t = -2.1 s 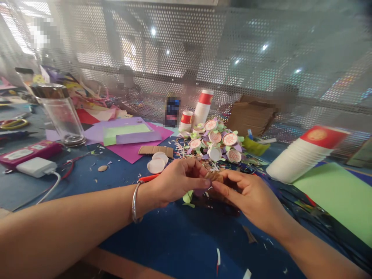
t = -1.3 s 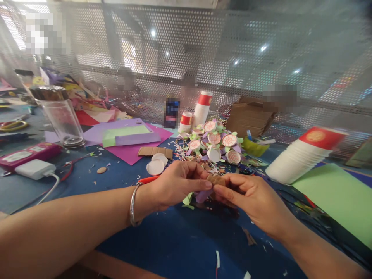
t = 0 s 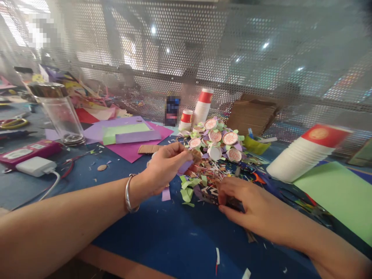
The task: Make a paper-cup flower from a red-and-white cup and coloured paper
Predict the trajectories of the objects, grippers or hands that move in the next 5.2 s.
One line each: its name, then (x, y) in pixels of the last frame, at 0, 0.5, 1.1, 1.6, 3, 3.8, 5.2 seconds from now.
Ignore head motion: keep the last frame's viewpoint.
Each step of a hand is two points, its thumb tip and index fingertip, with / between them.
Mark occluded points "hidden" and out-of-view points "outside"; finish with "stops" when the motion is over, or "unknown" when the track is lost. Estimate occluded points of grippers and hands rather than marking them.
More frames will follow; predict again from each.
brown cardboard disc with purple paper tab: (194, 157) (193, 159) (206, 171) (206, 167) (191, 156) (195, 163) (190, 158)
dark red-handled scissors: (224, 205) (226, 197) (228, 190) (222, 188) hidden (221, 220) (224, 225)
left hand: (196, 154)/(187, 158) (195, 157)/(185, 161) (207, 170)/(201, 173) (208, 166)/(200, 166) (191, 151)/(184, 155) (198, 159)/(191, 167) (191, 153)/(187, 155)
right hand: (221, 204)/(224, 209) (229, 194)/(232, 200) (224, 180)/(229, 188) (220, 175)/(219, 184) (215, 193)/(225, 204) (214, 199)/(214, 202) (256, 164)/(254, 164)

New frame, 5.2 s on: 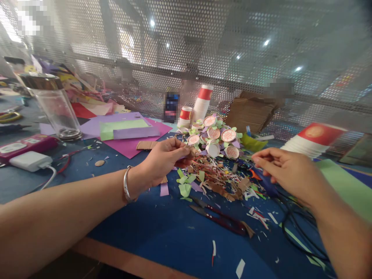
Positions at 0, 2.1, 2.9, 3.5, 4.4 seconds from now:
brown cardboard disc with purple paper tab: (188, 153) (190, 160) (193, 158) stops
blue hot glue gun: (264, 181) (285, 164) (253, 158) (249, 161) (245, 161)
left hand: (190, 148)/(185, 151) (196, 158)/(200, 158) (195, 161)/(195, 159) stops
right hand: (253, 160)/(250, 161) (275, 163)/(281, 156) (237, 171)/(254, 186) (231, 177)/(225, 169) (230, 172)/(231, 178)

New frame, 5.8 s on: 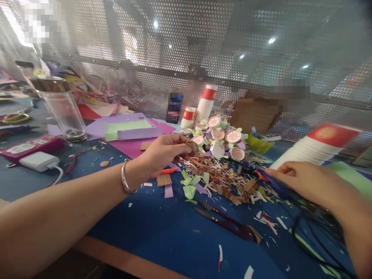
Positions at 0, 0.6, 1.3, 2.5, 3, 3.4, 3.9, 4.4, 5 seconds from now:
brown cardboard disc with purple paper tab: (192, 148) (179, 137) (181, 136) (192, 152) (195, 155) (195, 155) (199, 160) (199, 158) (199, 156)
left hand: (192, 150)/(192, 150) (180, 138)/(181, 138) (180, 137)/(182, 136) (194, 153)/(193, 154) (203, 162)/(197, 161) (202, 162)/(196, 162) (204, 168)/(198, 161) (205, 165)/(200, 159) (210, 163)/(201, 161)
right hand: (262, 170)/(277, 182) (181, 166)/(180, 167) (173, 167)/(177, 166) (207, 162)/(210, 163) (209, 159)/(212, 161) (208, 159)/(210, 161) (203, 165)/(206, 172) (205, 160)/(210, 167) (204, 158)/(208, 165)

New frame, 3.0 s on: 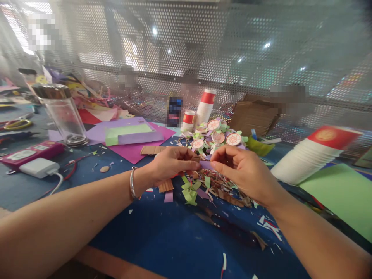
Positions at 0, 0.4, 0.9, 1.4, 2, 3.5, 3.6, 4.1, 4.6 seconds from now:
brown cardboard disc with purple paper tab: (196, 159) (196, 159) (200, 164) (200, 162) (200, 161) (197, 163) (198, 163) (200, 164) (214, 177)
small purple paper strip: (206, 165) (206, 166) (206, 169) hidden hidden (209, 168) (210, 168) (212, 168) (226, 183)
left hand: (204, 166)/(197, 165) (203, 167)/(197, 166) (205, 172)/(198, 165) (206, 169)/(201, 164) (211, 168)/(202, 165) (201, 163)/(189, 143) (202, 164)/(190, 143) (202, 160)/(191, 143) (170, 156)/(165, 155)
right hand: (210, 163)/(213, 166) (209, 163)/(211, 166) (204, 170)/(207, 176) (206, 165)/(210, 171) (205, 163)/(208, 169) (200, 171)/(201, 156) (200, 170)/(201, 157) (199, 170)/(202, 159) (212, 183)/(215, 173)

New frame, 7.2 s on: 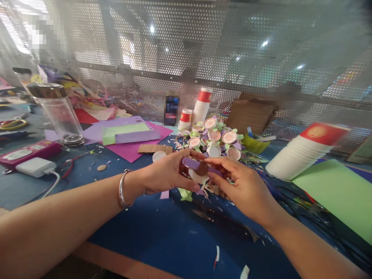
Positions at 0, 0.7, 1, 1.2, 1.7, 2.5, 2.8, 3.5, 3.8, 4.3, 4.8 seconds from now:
brown cardboard disc with purple paper tab: (202, 168) (201, 170) (201, 170) (201, 167) (170, 130) (164, 129) (165, 129) (182, 149) (183, 148) (184, 149) (184, 151)
small purple paper strip: (215, 173) (214, 175) (214, 176) (212, 174) (181, 131) (175, 128) (175, 128) (193, 150) (194, 150) (194, 146) hidden
white paper cup base: (198, 174) (202, 166) (202, 166) (202, 164) (170, 127) (164, 126) (165, 126) (181, 146) (181, 145) (181, 146) hidden
white paper cup base: (159, 157) (159, 157) (159, 157) (159, 157) (159, 157) (158, 159) (157, 159) (181, 166) (186, 162) (188, 153) (188, 154)
left hand: (202, 190)/(208, 161) (202, 181)/(206, 162) (203, 178)/(204, 161) (204, 175)/(203, 162) (173, 133)/(168, 129) (168, 133)/(162, 131) (169, 133)/(161, 132) (185, 152)/(183, 149) (184, 151)/(184, 149) (185, 151)/(189, 146) (188, 154)/(186, 152)
right hand: (210, 172)/(202, 163) (207, 174)/(204, 161) (205, 173)/(204, 160) (206, 172)/(204, 162) (184, 171)/(183, 172) (166, 163)/(164, 162) (164, 162)/(163, 163) (191, 167)/(194, 170) (197, 158)/(198, 163) (191, 161)/(198, 149) (188, 162)/(195, 145)

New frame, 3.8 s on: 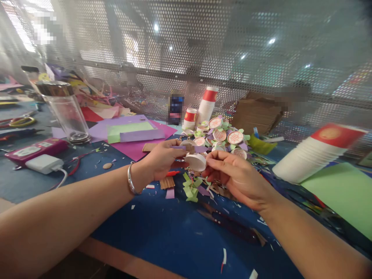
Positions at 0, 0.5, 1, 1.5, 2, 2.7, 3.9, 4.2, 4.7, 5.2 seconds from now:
brown cardboard disc with purple paper tab: (189, 148) (190, 149) (191, 151) (192, 153) (193, 154) (196, 160) (197, 160) hidden hidden hidden
white paper cup base: (188, 145) (187, 145) hidden hidden hidden (193, 159) (196, 162) (201, 161) (195, 158) (195, 154)
white paper cup base: (196, 162) (198, 153) (199, 154) (200, 158) (201, 159) (201, 161) (203, 163) (206, 164) (200, 161) (199, 158)
left hand: (190, 151)/(190, 148) (191, 151)/(195, 146) (195, 154)/(193, 152) (196, 162)/(200, 156) (201, 164)/(209, 155) (199, 172)/(214, 159) (206, 185)/(216, 163) (205, 169)/(212, 169) (205, 169)/(202, 172) (206, 164)/(209, 154)
right hand: (204, 158)/(205, 163) (198, 161)/(205, 149) (195, 162)/(203, 145) (199, 165)/(201, 146) (200, 167)/(201, 149) (199, 169)/(200, 153) (200, 168)/(201, 153) (200, 172)/(202, 153) (198, 168)/(199, 150) (199, 164)/(200, 147)

